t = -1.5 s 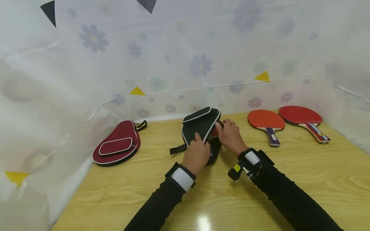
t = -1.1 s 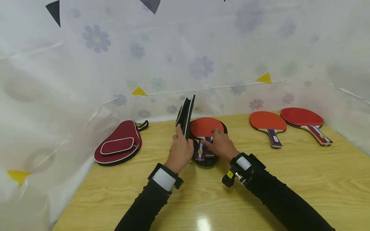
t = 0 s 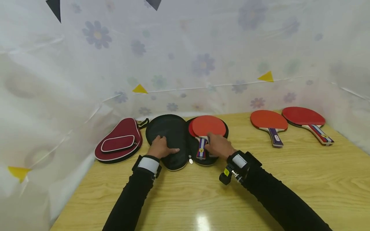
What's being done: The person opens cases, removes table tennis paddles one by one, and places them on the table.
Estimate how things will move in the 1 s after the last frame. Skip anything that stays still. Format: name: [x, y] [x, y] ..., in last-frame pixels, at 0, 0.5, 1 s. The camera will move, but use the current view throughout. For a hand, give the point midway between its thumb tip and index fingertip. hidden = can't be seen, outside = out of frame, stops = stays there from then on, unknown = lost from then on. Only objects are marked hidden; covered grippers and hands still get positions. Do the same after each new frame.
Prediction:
right hand: [209, 143] [210, 142] [211, 135]

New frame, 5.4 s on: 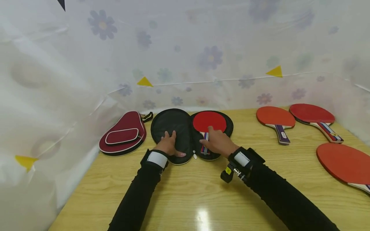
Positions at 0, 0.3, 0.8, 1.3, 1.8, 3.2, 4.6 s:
red paddle with striped handle: [209, 125] [208, 125] [210, 125] [214, 122] [240, 118] [310, 172] [302, 172]
right hand: [208, 137] [207, 137] [208, 137] [216, 131] [243, 130] [314, 192] [306, 191]

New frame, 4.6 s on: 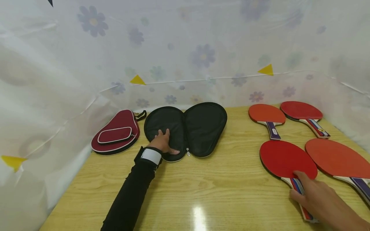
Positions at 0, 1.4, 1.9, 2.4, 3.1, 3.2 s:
right hand: [295, 185] [294, 182] [285, 153] [221, 120] [203, 137] [203, 137]

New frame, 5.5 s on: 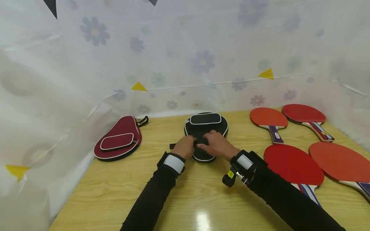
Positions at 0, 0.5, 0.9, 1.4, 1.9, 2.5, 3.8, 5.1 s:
black paddle case with white trim: [205, 131] [205, 131] [203, 131] [199, 131] [194, 132] [193, 133] [188, 135] [186, 134]
left hand: [198, 143] [195, 147] [195, 145] [195, 148] [193, 148] [187, 147] [192, 154] [171, 155]
right hand: [205, 141] [197, 152] [200, 153] [204, 152] [211, 147] [205, 147] [206, 143] [188, 152]

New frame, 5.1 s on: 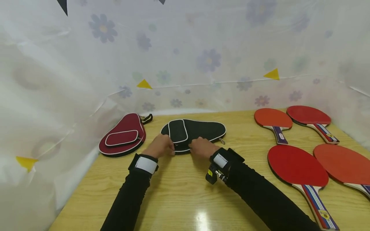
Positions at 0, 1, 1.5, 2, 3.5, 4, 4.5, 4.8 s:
black paddle case with white trim: [190, 133] [186, 133] [183, 134] stops
left hand: [175, 153] [186, 157] [190, 157] [184, 160] [186, 160] [192, 161] stops
right hand: [193, 151] [197, 148] [199, 146] [199, 146] [198, 147] [200, 141] [200, 139] [200, 138]

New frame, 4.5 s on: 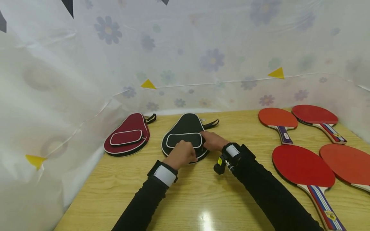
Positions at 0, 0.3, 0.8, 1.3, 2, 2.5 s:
left hand: [198, 161] [198, 160] [186, 148] [187, 150] [187, 146] unknown
right hand: [204, 139] [203, 138] [195, 143] [196, 149] [196, 145] unknown

